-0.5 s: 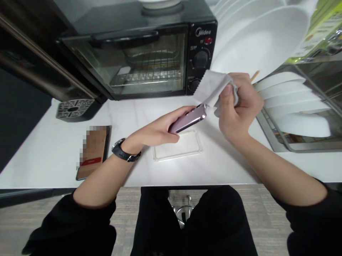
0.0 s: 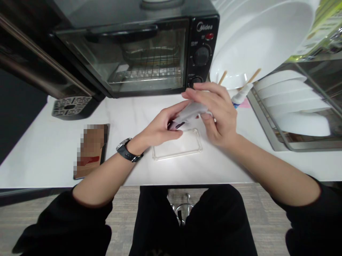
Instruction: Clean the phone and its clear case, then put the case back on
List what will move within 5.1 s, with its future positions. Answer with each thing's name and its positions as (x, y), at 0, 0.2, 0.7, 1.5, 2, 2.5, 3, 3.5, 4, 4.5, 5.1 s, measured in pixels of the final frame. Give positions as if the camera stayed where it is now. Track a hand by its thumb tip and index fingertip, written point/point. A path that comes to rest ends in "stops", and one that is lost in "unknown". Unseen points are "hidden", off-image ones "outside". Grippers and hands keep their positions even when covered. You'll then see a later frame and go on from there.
purple smartphone: (184, 119) (184, 114) (187, 122) (186, 121) (189, 117) (188, 117) (188, 122) (189, 117) (188, 124) (191, 118) (189, 117)
gray cleaning cloth: (191, 114) (193, 96) (187, 121) (188, 118) (190, 106) (191, 108) (194, 121) (188, 103) (192, 124) (194, 98) (192, 97)
left hand: (190, 138)/(192, 120) (190, 137)/(190, 120) (193, 137)/(195, 118) (193, 135)/(184, 127) (192, 136)/(187, 126) (192, 135)/(186, 126) (195, 135)/(185, 128) (186, 137)/(182, 129) (195, 137)/(186, 129) stops
right hand: (205, 116)/(187, 91) (204, 104)/(188, 83) (196, 122)/(179, 100) (192, 142)/(181, 102) (190, 138)/(186, 98) (188, 132)/(184, 96) (182, 153)/(186, 109) (186, 136)/(187, 96) (184, 148)/(183, 107) (190, 137)/(189, 96) (189, 135)/(187, 94)

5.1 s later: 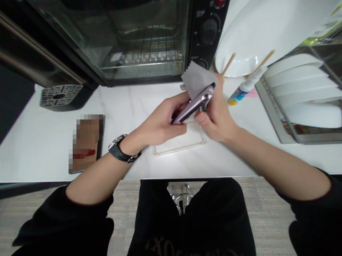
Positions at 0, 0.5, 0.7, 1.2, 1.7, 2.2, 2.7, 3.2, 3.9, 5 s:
purple smartphone: (193, 105) (191, 114) (192, 111) (191, 114) (194, 109) (188, 114) (193, 108) (190, 110) (180, 112) (168, 100)
gray cleaning cloth: (198, 81) (187, 115) (200, 107) (197, 109) (198, 88) (184, 120) (193, 94) (203, 97) (177, 88) (164, 111)
left hand: (191, 128)/(191, 117) (191, 129)/(185, 121) (195, 130)/(188, 120) (191, 128)/(186, 120) (190, 130)/(187, 119) (190, 128)/(185, 123) (192, 129)/(182, 119) (207, 124)/(204, 104) (167, 75)/(193, 85) (155, 78)/(181, 90)
right hand: (193, 126)/(192, 78) (187, 153)/(182, 99) (193, 135)/(188, 90) (192, 152)/(190, 98) (204, 126)/(192, 84) (191, 151)/(176, 104) (196, 127)/(187, 82) (208, 102)/(195, 96) (171, 140)/(164, 86) (164, 166)/(156, 113)

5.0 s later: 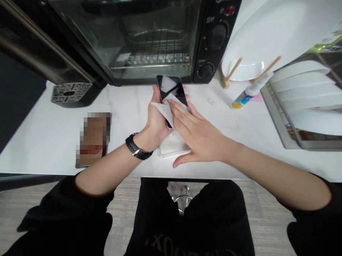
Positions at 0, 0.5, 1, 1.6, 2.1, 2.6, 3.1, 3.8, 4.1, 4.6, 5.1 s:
purple smartphone: (174, 101) (184, 106) (181, 104) (178, 102) (189, 115) (168, 99) (180, 104) (174, 101) (161, 94) (166, 97) (171, 100)
gray cleaning cloth: (170, 112) (187, 90) (180, 98) (180, 96) (182, 91) (169, 115) (184, 95) (174, 119) (174, 123) (186, 113) (174, 122)
left hand: (163, 79)/(187, 92) (172, 81)/(195, 92) unknown
right hand: (168, 165)/(162, 113) (180, 133)/(183, 87) (178, 149)/(173, 97) (178, 144)/(173, 96) (179, 142)/(180, 89) (172, 170)/(160, 122) (176, 138)/(183, 87) (170, 171)/(161, 112) (169, 158)/(162, 108) (176, 139)/(181, 86) (174, 164)/(161, 117)

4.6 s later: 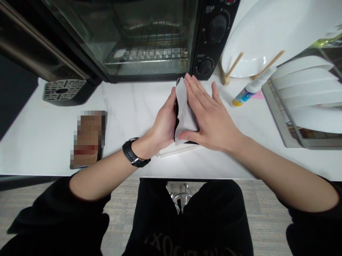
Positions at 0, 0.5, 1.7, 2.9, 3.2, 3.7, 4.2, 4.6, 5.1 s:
purple smartphone: (164, 94) (169, 98) (165, 94) (168, 94) (160, 90) (160, 89) (161, 88) (176, 95) (174, 97)
gray cleaning cloth: (185, 112) (172, 121) (173, 119) (170, 120) (171, 118) (182, 113) (171, 119) (181, 110) (173, 124)
right hand: (174, 139)/(179, 83) (172, 164)/(159, 116) (173, 163)/(153, 114) (170, 163)/(154, 113) (171, 154)/(164, 100) (175, 143)/(176, 84) (171, 157)/(156, 112) (175, 137)/(178, 83) (171, 167)/(155, 114)

